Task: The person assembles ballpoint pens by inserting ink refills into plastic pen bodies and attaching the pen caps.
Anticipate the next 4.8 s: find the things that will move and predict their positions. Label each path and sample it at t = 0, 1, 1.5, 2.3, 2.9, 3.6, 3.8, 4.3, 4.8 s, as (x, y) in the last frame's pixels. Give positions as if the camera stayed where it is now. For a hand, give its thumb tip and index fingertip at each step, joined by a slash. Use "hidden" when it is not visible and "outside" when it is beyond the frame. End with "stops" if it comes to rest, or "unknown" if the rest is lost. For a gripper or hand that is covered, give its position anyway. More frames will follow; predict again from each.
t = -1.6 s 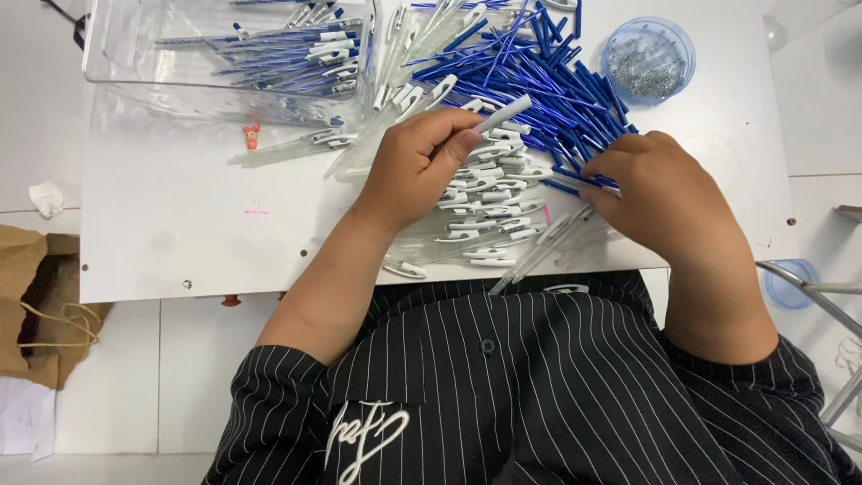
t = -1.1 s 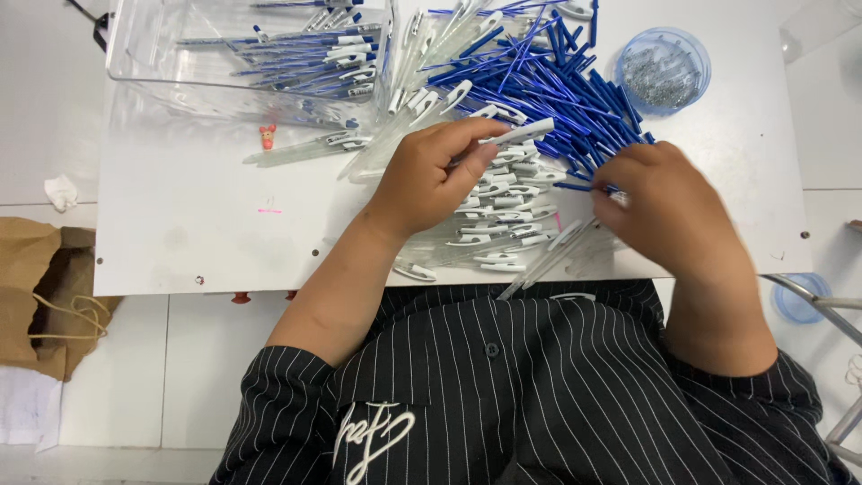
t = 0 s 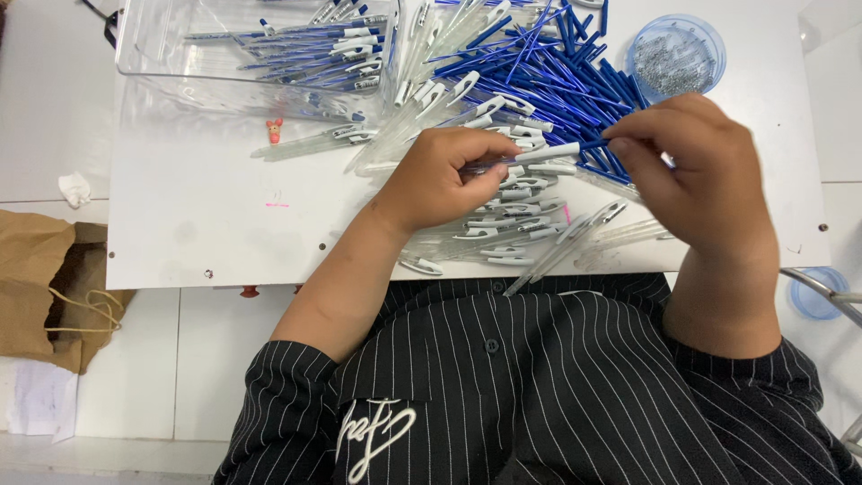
thick blue pen plunger: (593, 144) (584, 128) (572, 131) hidden hidden hidden hidden hidden hidden
clear pen body with white clip: hidden hidden hidden (372, 135) (423, 90) (520, 78) (518, 81) (521, 92) (522, 84)
small metal spring: hidden hidden hidden hidden hidden hidden (676, 34) (608, 72) (602, 56)
left hand: (501, 168)/(517, 157) (503, 159)/(519, 143) (506, 160)/(519, 142) (365, 143)/(359, 140) (387, 128)/(393, 115) (474, 102)/(484, 89) (463, 104)/(481, 88) (463, 108)/(484, 94) (464, 111)/(484, 95)
right hand: (624, 136)/(614, 137) (593, 124)/(596, 121) (596, 123)/(587, 127) (773, 109)/(763, 106) (713, 50)/(710, 51) (703, 7)/(700, 10) (703, 14)/(700, 13) (624, 79)/(622, 76) (616, 57)/(607, 39)

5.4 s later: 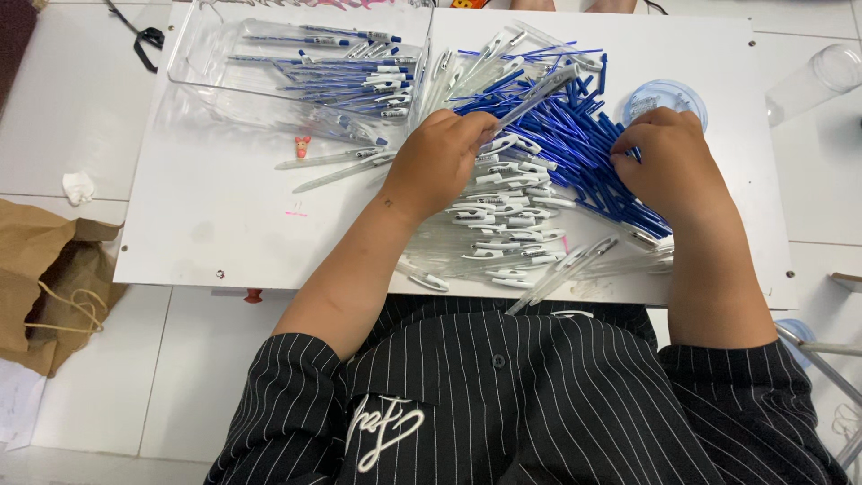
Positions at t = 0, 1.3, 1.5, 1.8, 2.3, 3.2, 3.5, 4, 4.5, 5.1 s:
clear pen body with white clip: (523, 106) (530, 122) (532, 125) (532, 128) (542, 151) (527, 112) (533, 121) (537, 126) (543, 143) (541, 145)
thin blue ink refill: hidden (658, 103) (654, 109) (661, 115) (646, 137) hidden hidden hidden hidden hidden
thick blue pen plunger: hidden hidden hidden hidden hidden hidden (582, 182) (593, 159) (702, 128) (659, 135)
left hand: (481, 138)/(497, 130) (499, 151)/(509, 147) (497, 153)/(508, 146) (498, 151)/(508, 143) (492, 163)/(510, 158) (495, 145)/(500, 136) (497, 146)/(507, 139) (498, 152)/(510, 142) (503, 158)/(516, 149) (502, 160)/(514, 155)
right hand: (623, 157)/(612, 157) (718, 125)/(711, 116) (718, 131)/(711, 121) (725, 133)/(717, 126) (705, 130)/(699, 129) (589, 177)/(588, 164) (586, 189)/(582, 173) (623, 157)/(617, 149) (744, 129)/(753, 112) (706, 142)/(701, 123)

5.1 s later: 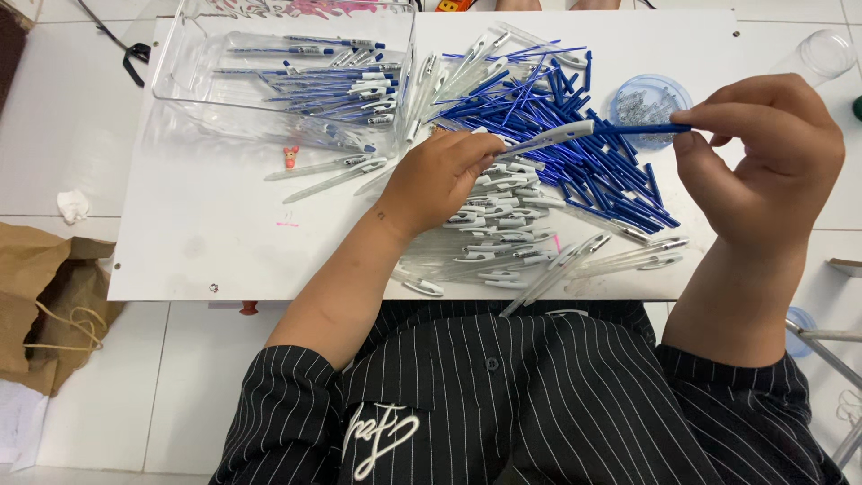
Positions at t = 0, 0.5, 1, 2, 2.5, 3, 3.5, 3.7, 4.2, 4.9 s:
clear pen body with white clip: (527, 144) (534, 155) (539, 157) (540, 162) (544, 162) (545, 159) (545, 160) (451, 111) hidden hidden
thick blue pen plunger: (642, 129) (650, 135) (632, 143) (619, 149) (605, 150) (597, 146) (594, 148) hidden hidden hidden
left hand: (488, 160)/(500, 155) (489, 168)/(505, 159) (491, 169)/(507, 161) (490, 170)/(503, 170) (493, 173)/(507, 168) (496, 176)/(509, 172) (495, 174)/(509, 166) (437, 126)/(449, 110) (371, 127)/(377, 117) (469, 160)/(475, 155)
right hand: (690, 134)/(683, 115) (690, 137)/(690, 122) (676, 139)/(672, 128) (656, 143)/(650, 137) (630, 144)/(625, 139) (627, 137)/(623, 135) (629, 136)/(622, 131) (696, 116)/(707, 85) (751, 122)/(743, 111) (623, 138)/(619, 134)

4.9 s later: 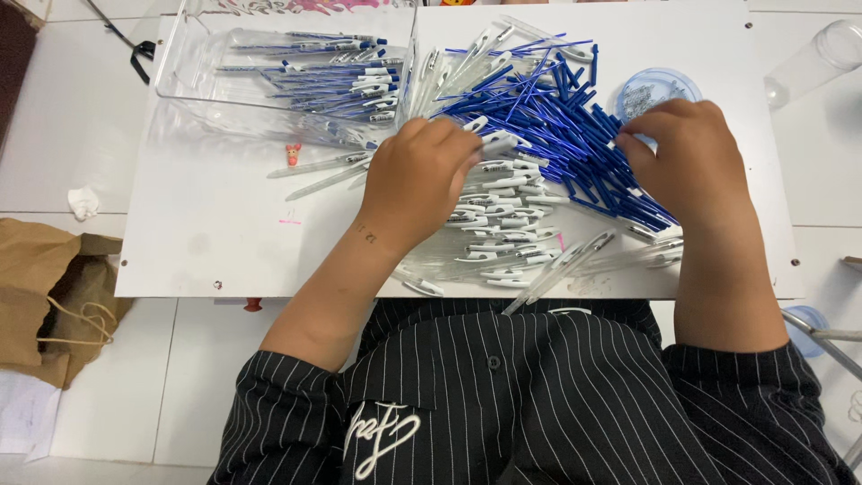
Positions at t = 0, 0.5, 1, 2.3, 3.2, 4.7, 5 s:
small metal spring: hidden hidden (680, 66) (539, 136) hidden hidden hidden
left hand: (470, 156)/(476, 151) (481, 143)/(490, 137) (484, 144)/(491, 132) (501, 152)/(503, 141) (499, 156)/(499, 136) stops
right hand: (627, 132)/(624, 128) (641, 108)/(642, 99) (680, 69)/(682, 76) (549, 126)/(547, 123) (544, 133)/(542, 115) (607, 106)/(610, 107) (590, 114)/(589, 105)

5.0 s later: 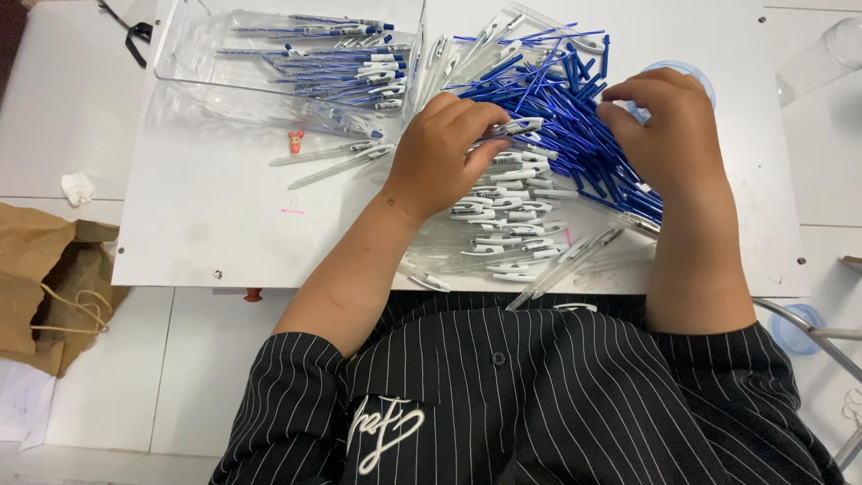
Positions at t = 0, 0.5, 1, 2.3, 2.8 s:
thick blue pen plunger: hidden (594, 104) (586, 125) (543, 138) (543, 134)
right hand: (601, 108)/(599, 99) (603, 104)/(606, 100) (569, 127)/(585, 122) (544, 136)/(551, 124) (563, 123)/(562, 123)

